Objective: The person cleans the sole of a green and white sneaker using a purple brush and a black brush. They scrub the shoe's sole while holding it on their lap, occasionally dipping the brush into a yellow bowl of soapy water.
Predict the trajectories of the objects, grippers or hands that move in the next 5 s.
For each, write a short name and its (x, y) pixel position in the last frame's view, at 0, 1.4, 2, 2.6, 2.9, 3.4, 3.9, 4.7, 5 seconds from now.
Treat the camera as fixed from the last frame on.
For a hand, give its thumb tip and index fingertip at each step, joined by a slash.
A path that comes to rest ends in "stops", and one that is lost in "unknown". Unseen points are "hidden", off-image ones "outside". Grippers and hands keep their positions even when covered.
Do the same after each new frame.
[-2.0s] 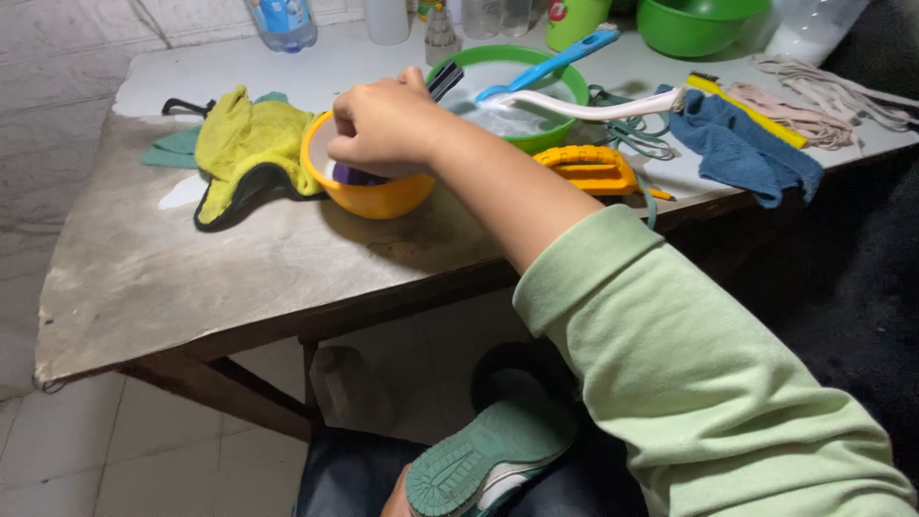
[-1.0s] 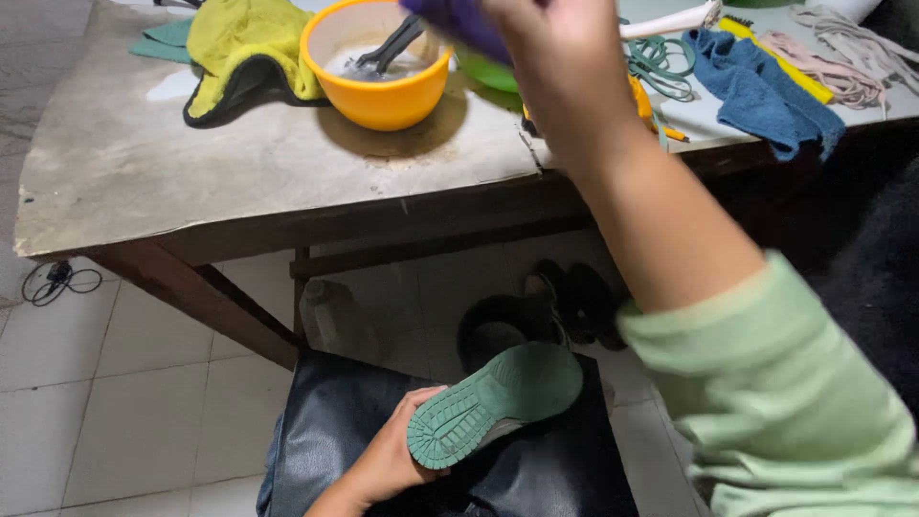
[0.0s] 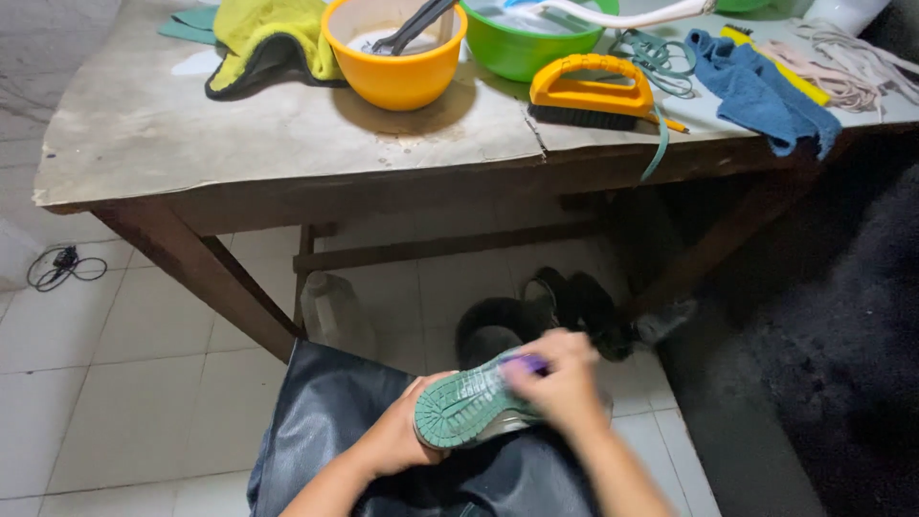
green and white sneaker: (497, 398) (504, 387) (488, 398) (522, 387) (538, 395) (535, 398) (520, 403) (525, 393) (523, 392)
purple scrub brush: (531, 366) (458, 403) (519, 359) (457, 407) (477, 405) (527, 372) (540, 361) (463, 454) (510, 423)
left hand: (447, 448)/(457, 373) (451, 440)/(456, 379) (447, 449)/(451, 374) (464, 443)/(476, 375) (479, 446)/(497, 376) (485, 448)/(503, 375) (471, 452)/(488, 377) stops
right hand: (493, 381)/(498, 370) (439, 411)/(454, 397) (481, 361)/(494, 355) (444, 401)/(452, 391) (457, 409)/(473, 398) (498, 381)/(505, 372) (507, 370)/(513, 364) (449, 454)/(461, 440) (477, 439)/(493, 428)

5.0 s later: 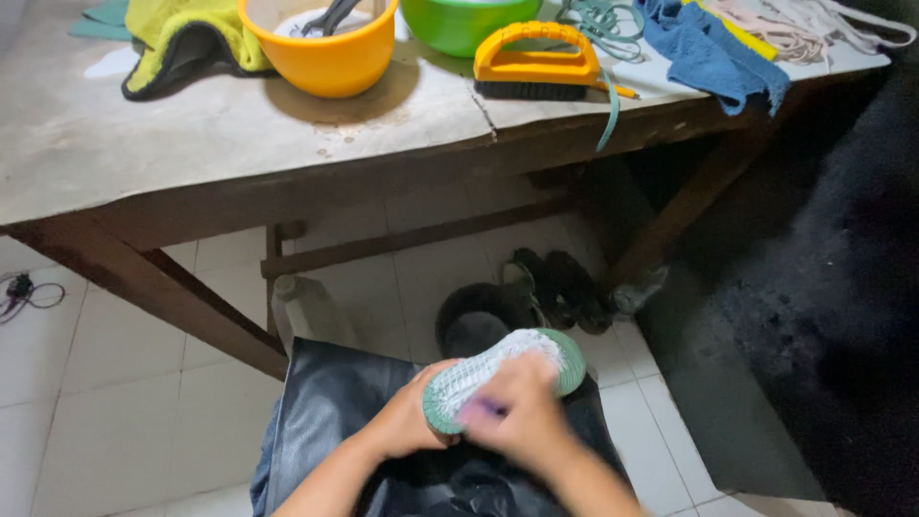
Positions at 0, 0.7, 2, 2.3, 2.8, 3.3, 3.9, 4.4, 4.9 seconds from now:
purple scrub brush: (488, 409) (471, 399) (500, 355) (448, 389) (515, 348) (437, 437) (537, 375) (478, 424) (573, 365)
right hand: (456, 428)/(472, 416) (440, 417)/(454, 405) (469, 366)/(478, 361) (439, 388)/(447, 377) (480, 355)/(487, 346) (426, 434)/(439, 423) (503, 386)/(514, 378) (468, 418)/(480, 412) (538, 369)/(548, 367)

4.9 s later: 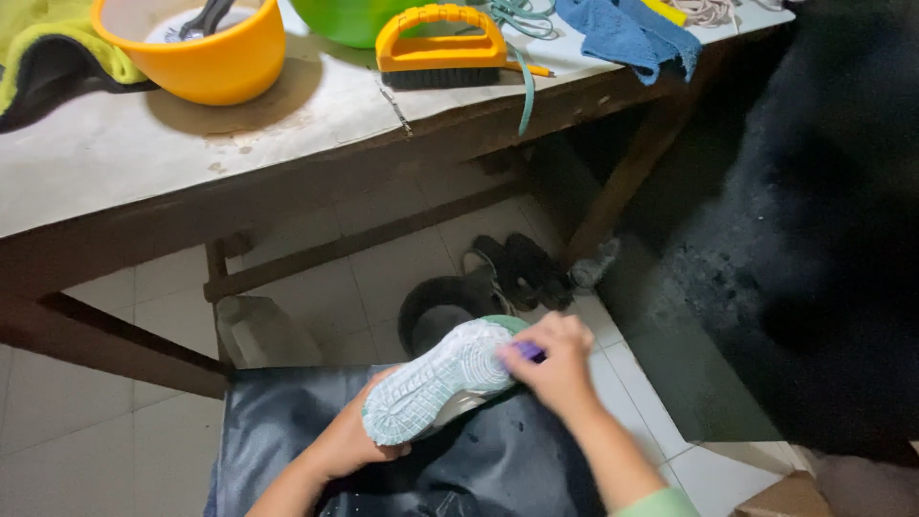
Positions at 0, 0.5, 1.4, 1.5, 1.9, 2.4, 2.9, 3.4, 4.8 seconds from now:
purple scrub brush: (527, 350) (494, 349) (401, 413) (437, 370) (417, 399) (461, 337) (471, 331) (406, 391) (514, 345)
right hand: (493, 359)/(504, 355) (462, 358)/(469, 357) (379, 419)/(394, 404) (415, 377)/(423, 366) (403, 397)/(413, 387) (433, 348)/(443, 344) (442, 342)/(457, 343) (386, 386)/(413, 385) (484, 349)/(506, 355)

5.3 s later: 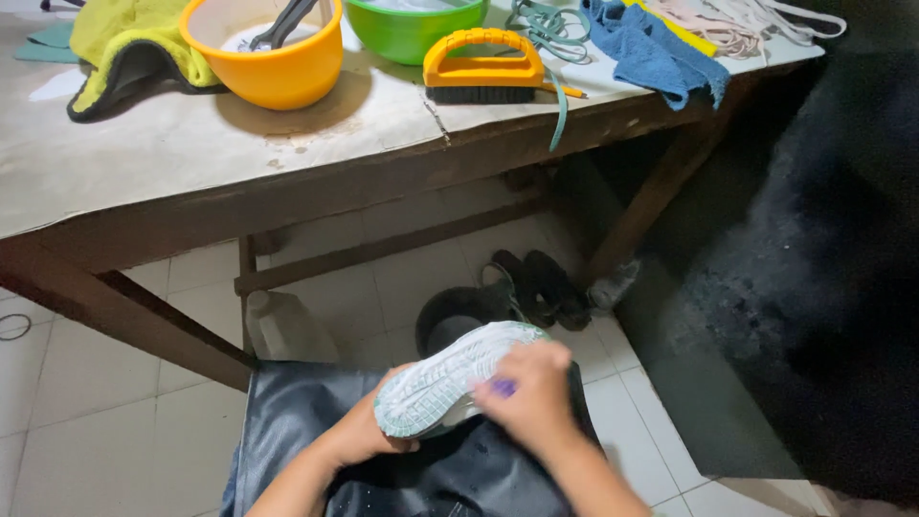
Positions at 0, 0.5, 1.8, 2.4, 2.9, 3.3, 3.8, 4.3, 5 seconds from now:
green and white sneaker: (464, 378) (453, 370) (454, 366) (454, 369) (451, 364) (447, 363) (455, 367) (451, 367) (356, 306)
purple scrub brush: (503, 388) (543, 366) (527, 350) (521, 331) (547, 344) (548, 351) (542, 330) (460, 365) (255, 151)
left hand: (415, 447)/(423, 366) (399, 432)/(406, 354) (420, 429)/(399, 335) (410, 420)/(397, 349) (403, 415)/(394, 344) (404, 416)/(395, 346) (407, 423)/(395, 346) (417, 421)/(394, 349) (324, 358)/(276, 305)
right hand: (477, 381)/(505, 389) (516, 358)/(539, 371) (507, 336)/(529, 352) (490, 316)/(512, 328) (526, 343)/(549, 350) (522, 355)/(551, 360) (517, 323)/(540, 336) (441, 347)/(474, 353) (231, 204)/(244, 186)

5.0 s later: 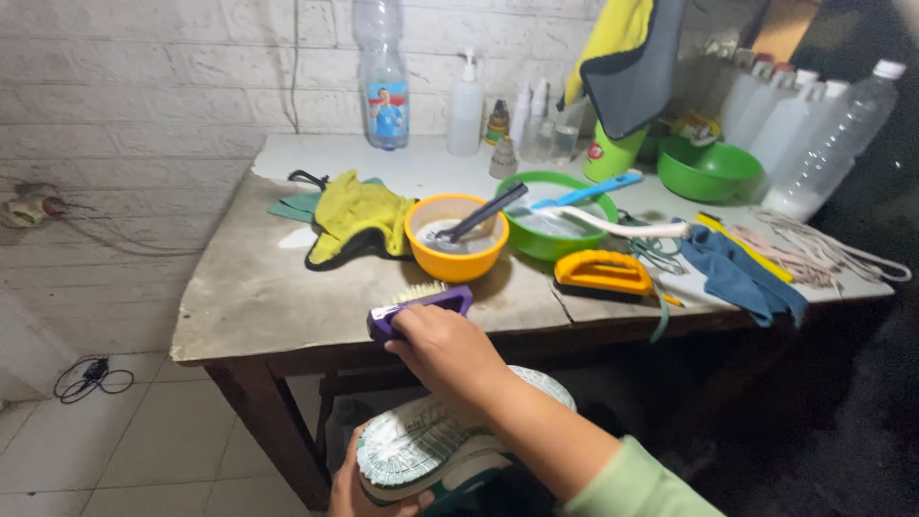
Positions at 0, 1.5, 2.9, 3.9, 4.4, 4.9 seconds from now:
green and white sneaker: (459, 438) (467, 420) outside outside outside outside
purple scrub brush: (419, 309) (378, 285) stops
slim black brush: (484, 213) (449, 204) outside (583, 509) (575, 507) (560, 515)
left hand: (431, 488)/(389, 425) (428, 472)/(396, 399) outside/(520, 516) outside outside outside/(525, 514)
right hand: (395, 347)/(406, 335) (477, 209)/(459, 208) outside (556, 503)/(562, 513) (551, 502)/(557, 510) (533, 510)/outside

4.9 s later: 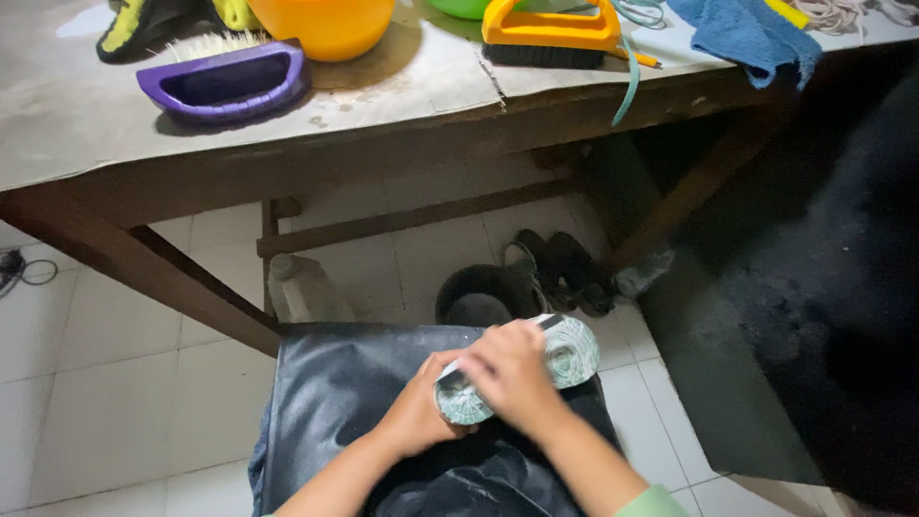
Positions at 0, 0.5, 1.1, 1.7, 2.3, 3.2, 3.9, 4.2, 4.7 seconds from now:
slim black brush: (500, 352) (500, 355) (494, 356) (503, 358) (500, 371) (504, 369) (509, 358) (495, 377) (536, 347)
right hand: (474, 351)/(480, 357) (469, 360)/(480, 364) (469, 357)/(476, 361) (476, 356)/(484, 361) (475, 367)/(488, 371) (466, 378)/(482, 386) (474, 365)/(487, 375) (474, 373)/(488, 382) (514, 339)/(523, 350)

